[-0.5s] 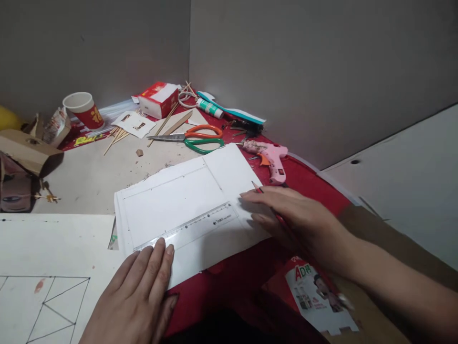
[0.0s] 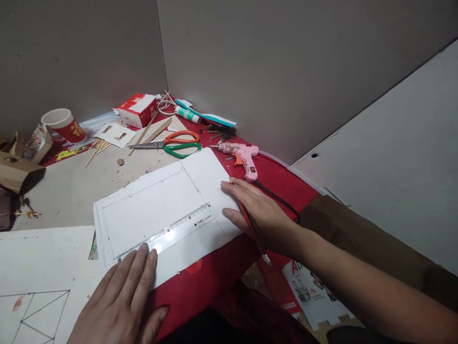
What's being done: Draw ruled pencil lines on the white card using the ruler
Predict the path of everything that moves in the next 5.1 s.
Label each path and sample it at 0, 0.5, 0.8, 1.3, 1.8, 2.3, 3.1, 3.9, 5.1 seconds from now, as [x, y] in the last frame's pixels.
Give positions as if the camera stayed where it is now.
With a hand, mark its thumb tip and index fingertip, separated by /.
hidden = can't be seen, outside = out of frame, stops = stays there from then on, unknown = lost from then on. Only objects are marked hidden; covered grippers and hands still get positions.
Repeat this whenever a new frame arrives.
red and black pencil: [250, 222] [259, 233] [262, 237] [258, 230] [263, 231] [259, 225] [265, 217] [267, 223] [271, 223]
clear plastic ruler: [170, 237] [189, 232] [192, 224] [191, 228] [194, 226] [192, 227] [201, 217] [208, 213] [211, 215]
left hand: [164, 305]/[162, 256] [189, 311]/[179, 253] [195, 303]/[184, 244] [193, 302]/[185, 244] [193, 299]/[189, 244] [177, 280]/[176, 249] [180, 278]/[182, 243] [203, 281]/[197, 236] [203, 281]/[199, 235]
right hand: [224, 210]/[219, 188] [232, 218]/[224, 195] [237, 224]/[228, 198] [232, 226]/[222, 204] [235, 220]/[225, 211] [234, 217]/[222, 207] [242, 209]/[230, 197] [242, 210]/[234, 202] [244, 211]/[239, 202]

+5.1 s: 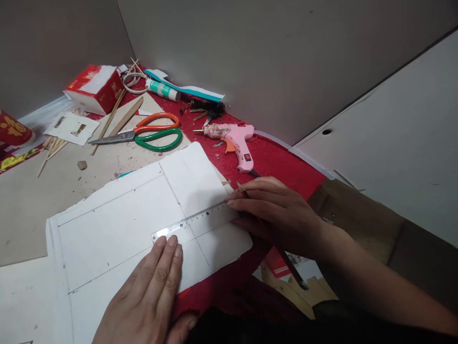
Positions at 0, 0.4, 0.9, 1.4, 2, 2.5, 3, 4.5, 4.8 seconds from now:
red and black pencil: [270, 235] [270, 231] [268, 231] [268, 233] [270, 233] [270, 233] hidden [171, 195] [173, 195]
clear plastic ruler: [196, 226] [196, 224] [195, 224] [196, 224] [195, 225] [195, 225] [196, 227] [185, 235] [185, 236]
left hand: [193, 307]/[183, 252] [194, 307]/[185, 252] [194, 308]/[187, 253] [193, 309]/[186, 254] [195, 309]/[187, 252] [195, 311]/[189, 253] [191, 307]/[187, 254] [189, 299]/[186, 252] [187, 298]/[186, 252]

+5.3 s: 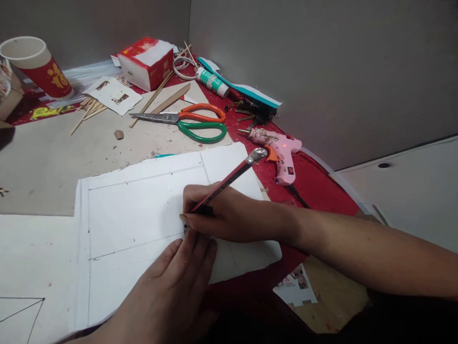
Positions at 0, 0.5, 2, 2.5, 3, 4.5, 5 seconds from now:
red and black pencil: [226, 183] [315, 253] outside [282, 291] [284, 271] [224, 230] [235, 239]
clear plastic ruler: [208, 229] [218, 223] [164, 281] [165, 261] [165, 250] [150, 211] [160, 223]
white card with pencil lines: [174, 226] [174, 226] [174, 226] [174, 226] [178, 223] [168, 238] [180, 224]
left hand: [205, 293]/[215, 246] [208, 300]/[217, 249] [175, 250]/[157, 215] [166, 213]/[143, 172] [121, 176]/[108, 150] [98, 284]/[91, 309] [162, 307]/[150, 247]
right hand: [184, 220]/[194, 222] [238, 208]/[226, 214] outside/[185, 265] [237, 248]/[227, 218] [238, 252]/[249, 202] [195, 211]/[178, 200] [215, 218]/[190, 213]

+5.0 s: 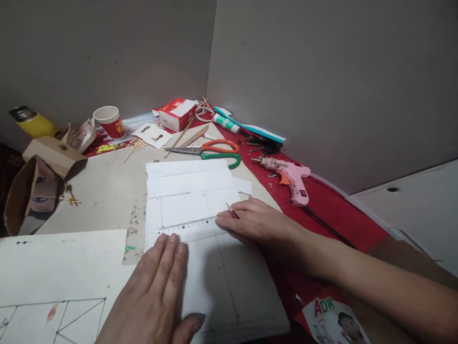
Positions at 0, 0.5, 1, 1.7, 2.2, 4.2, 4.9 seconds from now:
red and black pencil: [259, 248] [270, 251] [269, 251] [265, 245] [267, 249] [204, 183] [190, 196]
clear plastic ruler: [193, 230] [200, 234] [200, 231] [202, 226] [202, 225] [204, 234] [202, 234]
right hand: [239, 230]/[218, 224] [249, 237]/[227, 226] [248, 235]/[225, 224] [246, 230]/[228, 225] [246, 231]/[229, 227] [188, 207]/[186, 205] [177, 216]/[178, 219]

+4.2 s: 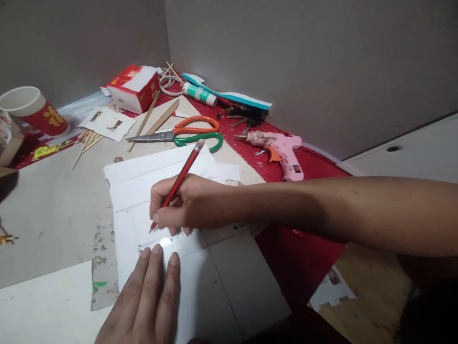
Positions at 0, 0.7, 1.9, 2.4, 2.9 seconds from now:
red and black pencil: [177, 185] [161, 207] [152, 198] [156, 194] [157, 194]
right hand: [161, 225]/[156, 224] [148, 238]/[148, 246] [147, 235]/[147, 236] [153, 235]/[151, 235] [157, 234]/[157, 232]

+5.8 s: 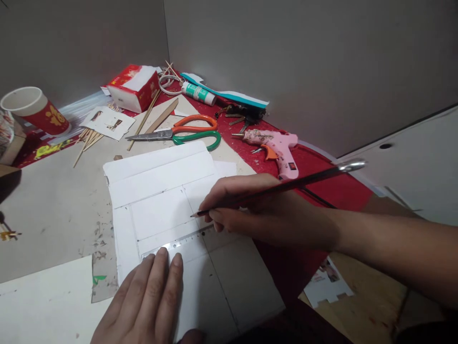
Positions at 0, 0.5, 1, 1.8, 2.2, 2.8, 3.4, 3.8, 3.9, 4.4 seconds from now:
red and black pencil: [276, 189] [237, 194] [239, 199] [249, 240] [260, 227] [235, 171] [249, 197] [251, 200] [238, 211] [205, 203]
clear plastic ruler: [190, 243] [187, 237] [186, 238] [183, 238] [190, 233] [180, 228] [163, 229] [153, 231] [162, 234] [142, 228]
left hand: [191, 320]/[179, 259] [191, 329]/[176, 251] unknown
right hand: [211, 214]/[204, 217] [202, 219]/[198, 224] [200, 221]/[197, 227] [209, 224]/[195, 219] [232, 219]/[218, 201] [222, 181]/[215, 152] [230, 208]/[216, 177] [225, 193]/[217, 183] [213, 206]/[206, 189] [184, 204]/[174, 186]

